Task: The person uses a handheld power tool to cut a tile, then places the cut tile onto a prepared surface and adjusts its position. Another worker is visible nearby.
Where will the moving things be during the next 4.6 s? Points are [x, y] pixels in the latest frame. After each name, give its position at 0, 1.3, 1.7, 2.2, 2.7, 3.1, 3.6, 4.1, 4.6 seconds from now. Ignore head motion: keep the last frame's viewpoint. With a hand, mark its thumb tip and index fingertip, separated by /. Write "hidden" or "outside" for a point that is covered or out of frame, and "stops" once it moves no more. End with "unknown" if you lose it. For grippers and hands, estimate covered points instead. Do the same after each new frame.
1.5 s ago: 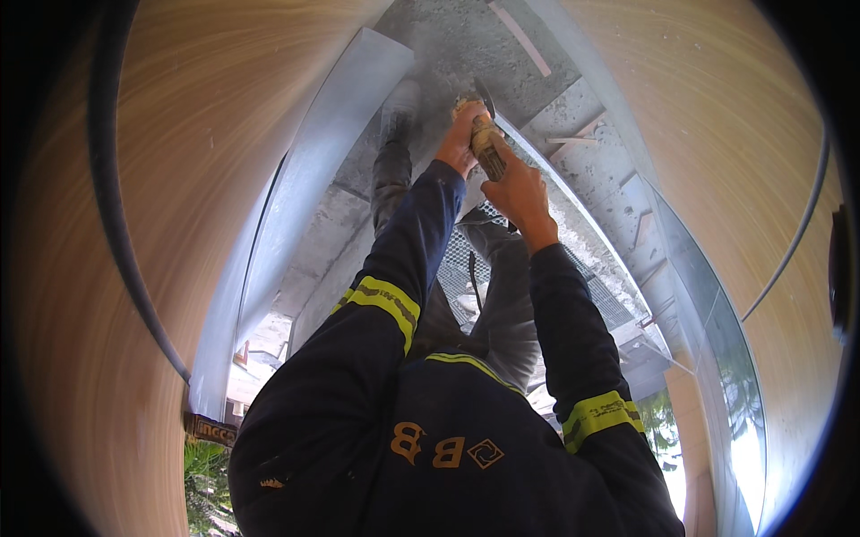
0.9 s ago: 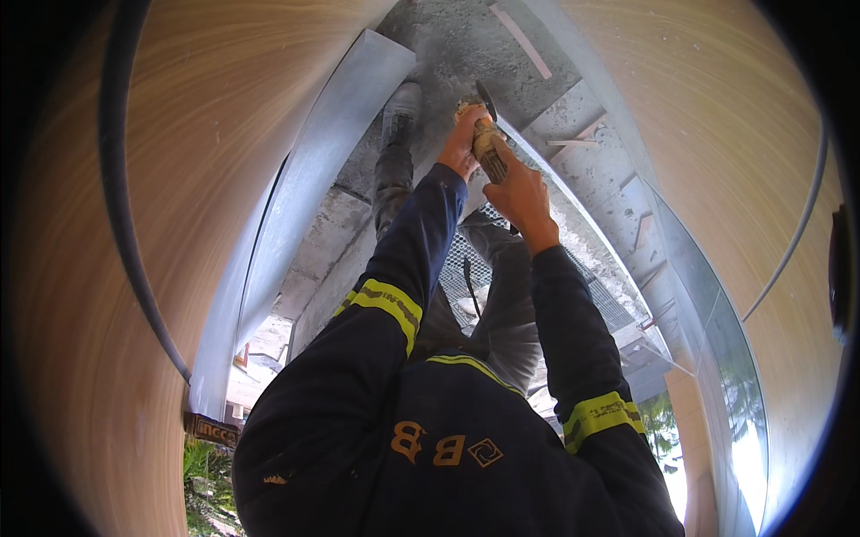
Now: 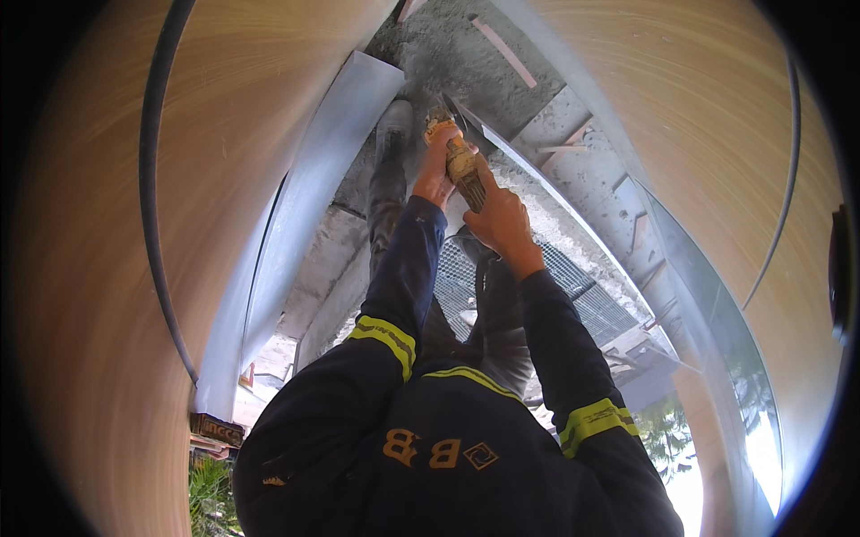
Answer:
orange corded angle grinder: [457, 154] [432, 157] [444, 145] [462, 143] [457, 131] [455, 130] [452, 128] stops
left hand: [453, 127]/[459, 133] [415, 159]/[432, 155] [427, 127]/[445, 132] [452, 117]/[463, 122] [449, 108]/[457, 113] [449, 110]/[455, 110] [443, 106]/[452, 107] [461, 125]/[453, 102] [458, 126]/[449, 100]
right hand: [474, 215]/[483, 157] [435, 222]/[447, 198] [452, 200]/[475, 174] [473, 182]/[473, 139] [457, 159]/[466, 127] [454, 153]/[464, 125] [457, 154]/[462, 122] [455, 145]/[462, 117] [450, 146]/[459, 117]

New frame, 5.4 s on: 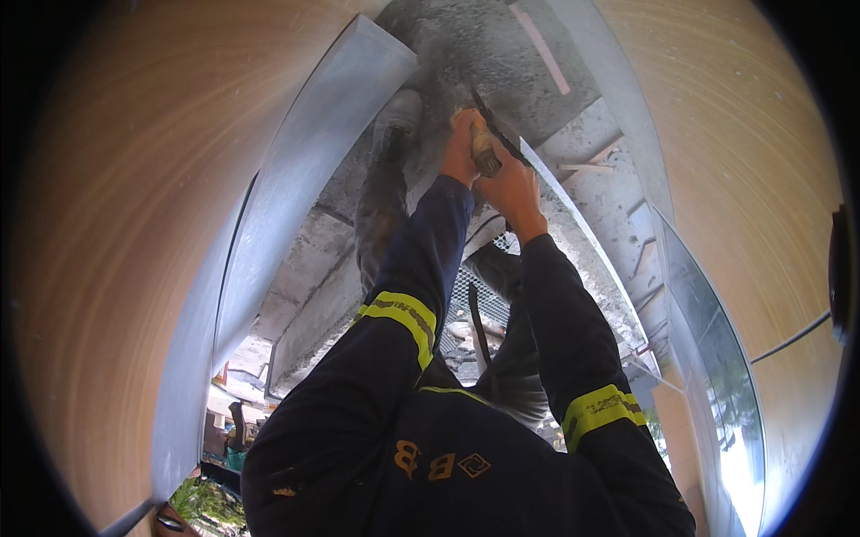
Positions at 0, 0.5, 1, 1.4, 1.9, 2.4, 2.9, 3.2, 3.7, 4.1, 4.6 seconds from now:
orange corded angle grinder: [480, 141] [475, 137] [451, 116] [460, 116] [465, 120] [470, 125] [451, 142] [478, 182] [569, 267] [625, 361] [600, 317]
left hand: [482, 126]/[480, 114] [473, 114]/[477, 111] [448, 92]/[454, 94] [456, 94]/[464, 94] [459, 97]/[467, 95] [458, 96]/[469, 101] [441, 117]/[456, 126] [490, 175]/[478, 172] [539, 247]/[553, 240] [595, 368]/[596, 356] [576, 473]/[576, 457]
right hand: [480, 176]/[493, 135] [475, 172]/[487, 134] [448, 145]/[464, 118] [456, 149]/[473, 114] [459, 145]/[476, 113] [461, 146]/[479, 114] [455, 205]/[476, 152] [472, 273]/[493, 236] [545, 348]/[547, 317] [592, 399]/[590, 375] [590, 353]/[583, 342]

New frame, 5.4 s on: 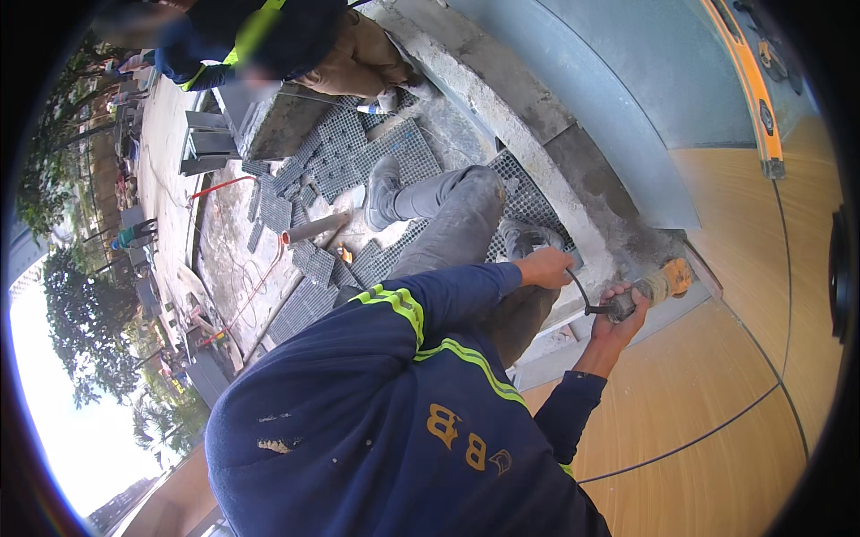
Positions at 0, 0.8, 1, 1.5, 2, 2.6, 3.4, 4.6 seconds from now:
orange corded angle grinder: [652, 289] [341, 167] [269, 166] [220, 176] [208, 175] [236, 183] [273, 204] [256, 191]
left hand: [560, 274]/[566, 260] [335, 140]/[338, 152] [300, 162]/[309, 175] [204, 196]/[213, 199] [168, 253]/[176, 242] [295, 205]/[302, 210] [296, 192]/[296, 192] [267, 155]/[267, 156]
right hand: [637, 291]/[632, 285] [446, 216]/[451, 214] [375, 190]/[382, 190] [309, 179]/[321, 170] [289, 160]/[295, 153] [286, 163]/[288, 153] [307, 187]/[302, 190] [331, 145]/[333, 134]

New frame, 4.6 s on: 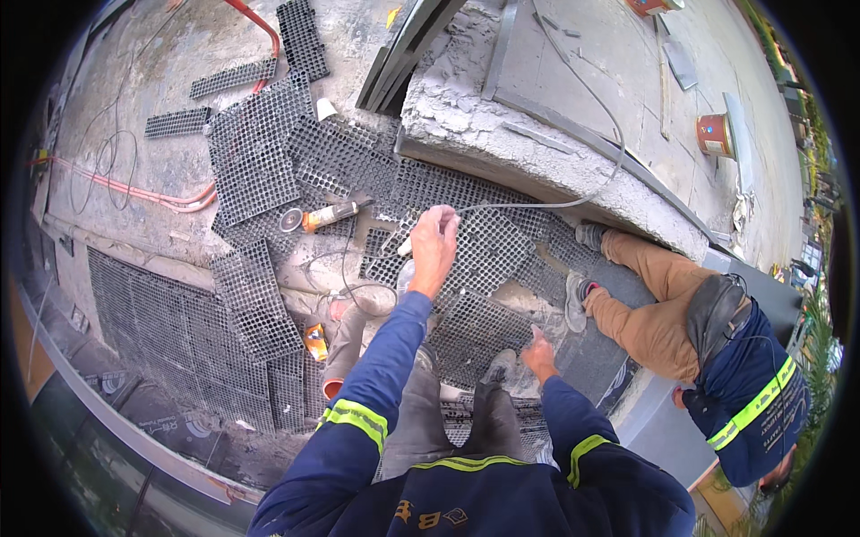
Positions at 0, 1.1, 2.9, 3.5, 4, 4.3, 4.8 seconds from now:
long gray stone tile: [652, 409] [652, 409] [652, 409] [607, 454] [610, 452] [591, 455] [580, 455]
left hand: [456, 220]/[450, 214] [582, 433]/[580, 428] [602, 499]/[603, 494] [573, 493]/[573, 487] [596, 473]/[589, 464] [584, 478]/[577, 467] [577, 486]/[571, 474]
right hand: [527, 348]/[535, 327] [468, 488]/[469, 480] [574, 536]/[569, 533] [574, 491]/[571, 489] [571, 494]/[569, 489] [563, 491]/[560, 488] [551, 481]/[549, 482]

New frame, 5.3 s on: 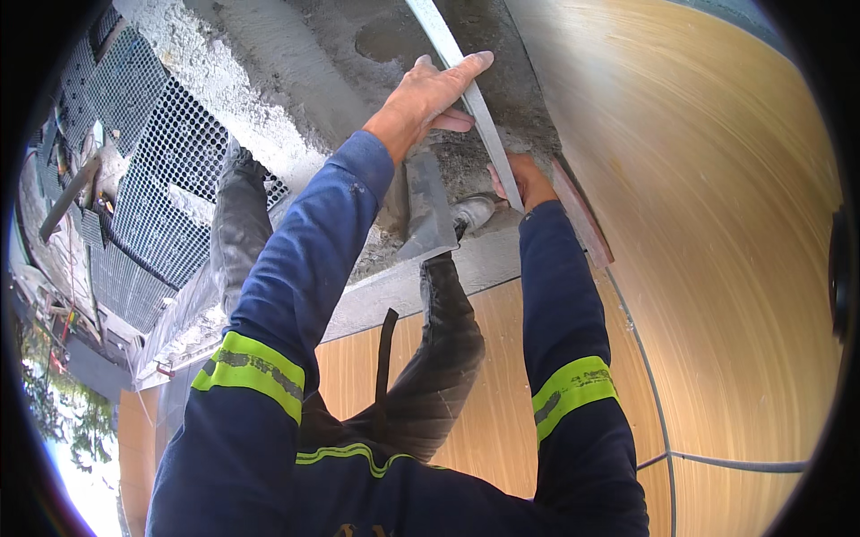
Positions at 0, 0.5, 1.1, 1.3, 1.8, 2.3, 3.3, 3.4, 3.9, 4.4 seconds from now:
long gray stone tile: [430, 20] [428, 38] [320, 1] [323, 9] [307, 3] [290, 3] [273, 38] [267, 41] [249, 47] [206, 56]
left hand: [484, 64]/[451, 77] [465, 81]/[459, 98] [396, 124]/[386, 144] [408, 131]/[399, 155] [406, 126]/[396, 148] [396, 114]/[389, 133] [364, 108]/[355, 120] [347, 98]/[344, 105] [338, 98]/[329, 125] [314, 114]/[305, 144]
right hand: [493, 157]/[489, 161] [504, 161]/[492, 172] [459, 198]/[446, 205] [463, 201]/[453, 204] [452, 196]/[449, 199] [441, 182]/[435, 184] [414, 126]/[412, 122] [412, 121]/[412, 119] [413, 120]/[407, 120] [388, 115]/[383, 115]

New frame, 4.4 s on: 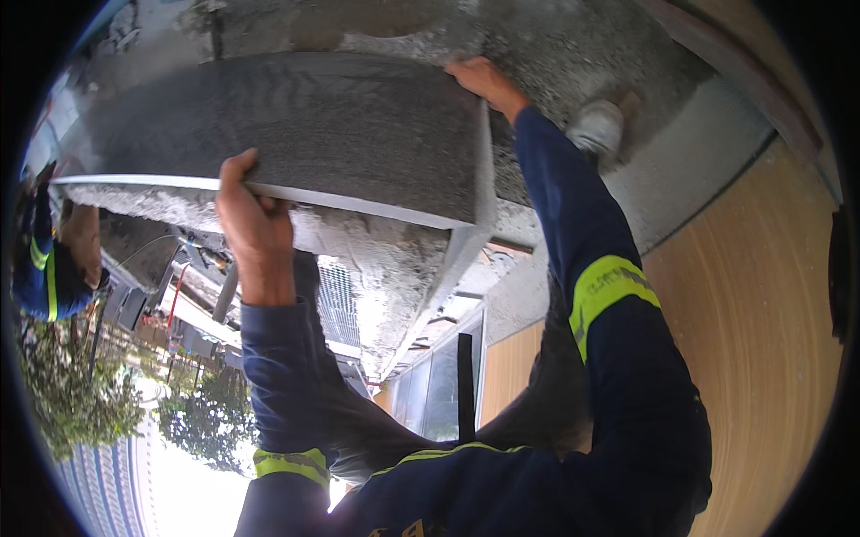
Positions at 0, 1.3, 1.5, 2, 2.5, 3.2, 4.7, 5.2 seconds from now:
long gray stone tile: [249, 121] [287, 83] [276, 80] [281, 77] [280, 83] [256, 63] [198, 78] [198, 82]
left hand: [250, 150]/[246, 187] [296, 137]/[300, 131] [297, 120]/[305, 119] [276, 106]/[284, 92] [284, 118]/[288, 101] [335, 106]/[326, 107] [320, 117]/[323, 117] [324, 114]/[327, 117]
right hand: [447, 70]/[458, 72] [491, 66]/[493, 71] [479, 54]/[487, 59] [479, 54]/[484, 59] [479, 56]/[484, 58] [509, 69]/[510, 70] [499, 71]/[504, 73] [498, 68]/[504, 70]

